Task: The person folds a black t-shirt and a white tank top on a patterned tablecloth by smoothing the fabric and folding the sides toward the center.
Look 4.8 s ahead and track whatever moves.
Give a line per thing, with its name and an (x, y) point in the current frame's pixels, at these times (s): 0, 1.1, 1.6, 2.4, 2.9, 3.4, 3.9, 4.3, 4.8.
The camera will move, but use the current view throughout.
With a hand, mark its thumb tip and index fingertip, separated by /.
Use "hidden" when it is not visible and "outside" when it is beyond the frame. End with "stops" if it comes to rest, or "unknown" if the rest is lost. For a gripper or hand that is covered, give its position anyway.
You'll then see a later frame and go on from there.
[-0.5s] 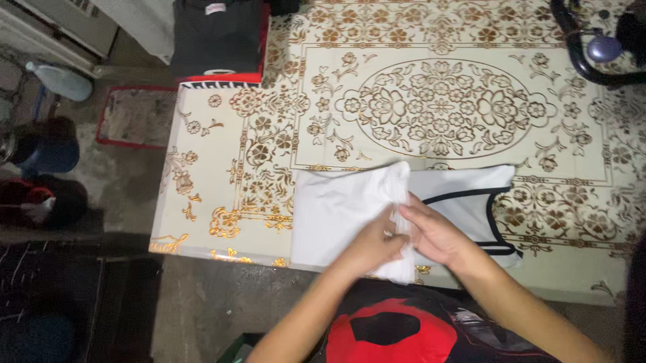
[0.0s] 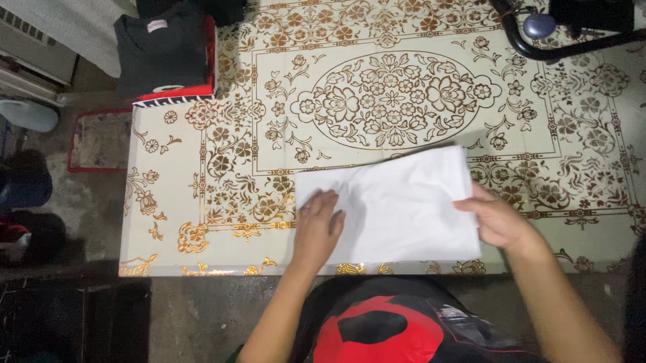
white tank top with black trim: (389, 209) (393, 207) (395, 208) (390, 209) (374, 211) (382, 210) stops
left hand: (343, 216)/(337, 199) (414, 221)/(404, 188) (330, 196)/(318, 180) (313, 226)/(294, 213) (356, 222)/(346, 193) (381, 220)/(370, 197) (374, 195)/(352, 169) (388, 237)/(371, 207) (351, 228)/(331, 209)
right hand: (454, 206)/(442, 180) (461, 160)/(471, 163) (457, 168)/(466, 161) (442, 212)/(452, 190) (417, 201)/(404, 190) (415, 200)/(411, 186) (413, 203)/(420, 179) (384, 198)/(384, 175) (375, 247)/(369, 220)

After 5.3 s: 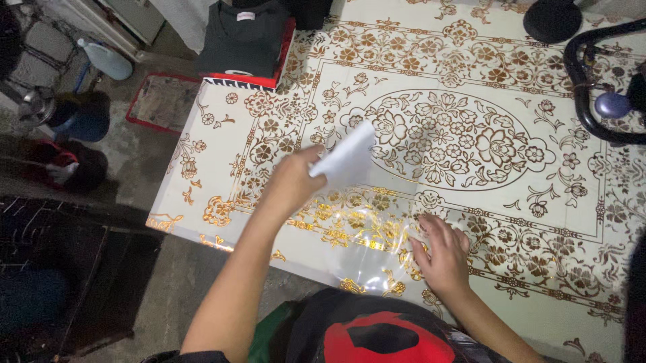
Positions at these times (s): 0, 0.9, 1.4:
white tank top with black trim: (346, 158) (313, 195) (278, 159)
left hand: (322, 183)/(320, 154) (297, 228)/(281, 225) (236, 175)/(242, 158)
right hand: (413, 241)/(421, 218) (347, 185)/(355, 168) (307, 149)/(303, 150)

